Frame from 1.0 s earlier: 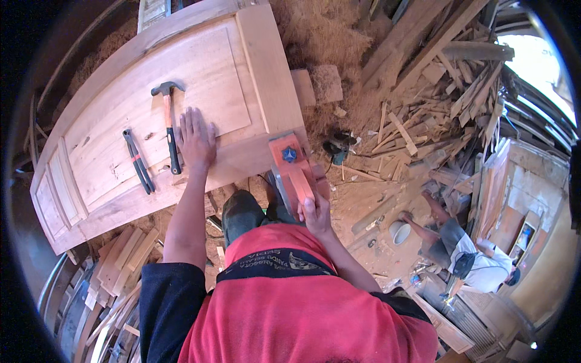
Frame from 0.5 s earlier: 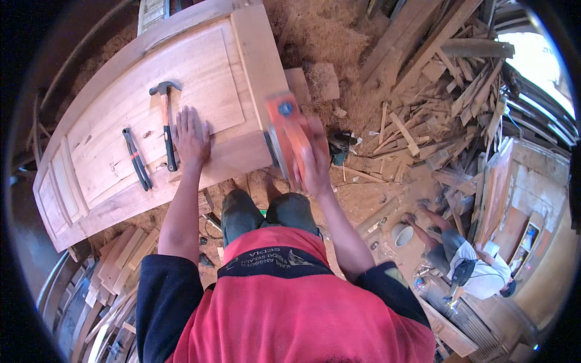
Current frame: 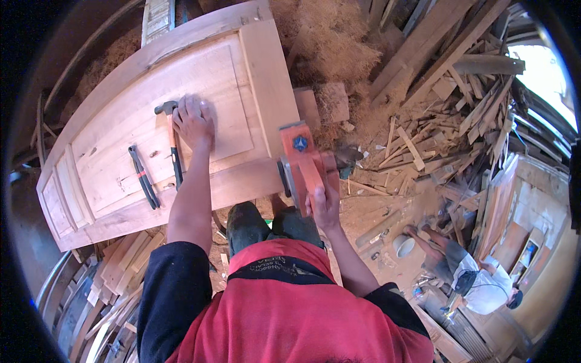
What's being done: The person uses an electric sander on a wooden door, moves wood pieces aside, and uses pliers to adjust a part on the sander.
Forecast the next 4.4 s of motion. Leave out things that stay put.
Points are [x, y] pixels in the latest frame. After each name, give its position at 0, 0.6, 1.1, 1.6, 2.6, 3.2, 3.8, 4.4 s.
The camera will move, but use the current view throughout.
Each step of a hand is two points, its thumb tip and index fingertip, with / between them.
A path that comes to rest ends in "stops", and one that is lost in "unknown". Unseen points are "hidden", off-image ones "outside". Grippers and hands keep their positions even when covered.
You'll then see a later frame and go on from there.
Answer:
orange electric sander: [306, 170] [270, 43] [262, 8] [309, 175] [259, 15] [303, 156] [261, 22] [292, 164]
right hand: [317, 188]/[309, 181] [280, 21]/[270, 42] outside/[266, 13] [325, 197]/[314, 197] outside [318, 176]/[307, 182] outside/[267, 13] [304, 186]/[299, 176]

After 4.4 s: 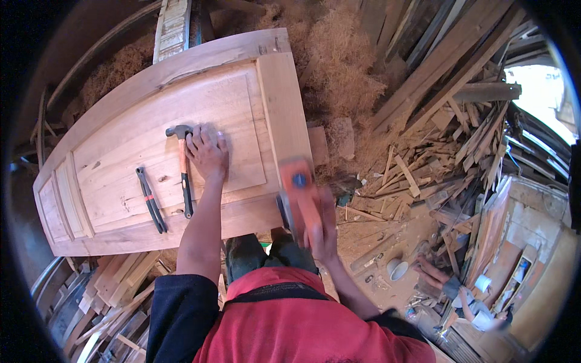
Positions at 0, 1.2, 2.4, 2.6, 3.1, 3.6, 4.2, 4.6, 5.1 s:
orange electric sander: [304, 201] [271, 92] [291, 108] [320, 212] [310, 154] [278, 57] [314, 185] [314, 217] [299, 117]
right hand: [315, 224]/[309, 212] [284, 85]/[277, 89] [308, 101]/[292, 117] [334, 232]/[323, 224] [322, 162]/[312, 162] [289, 32]/[284, 49] [327, 196]/[314, 191] [325, 240]/[317, 234] [303, 116]/[296, 125]

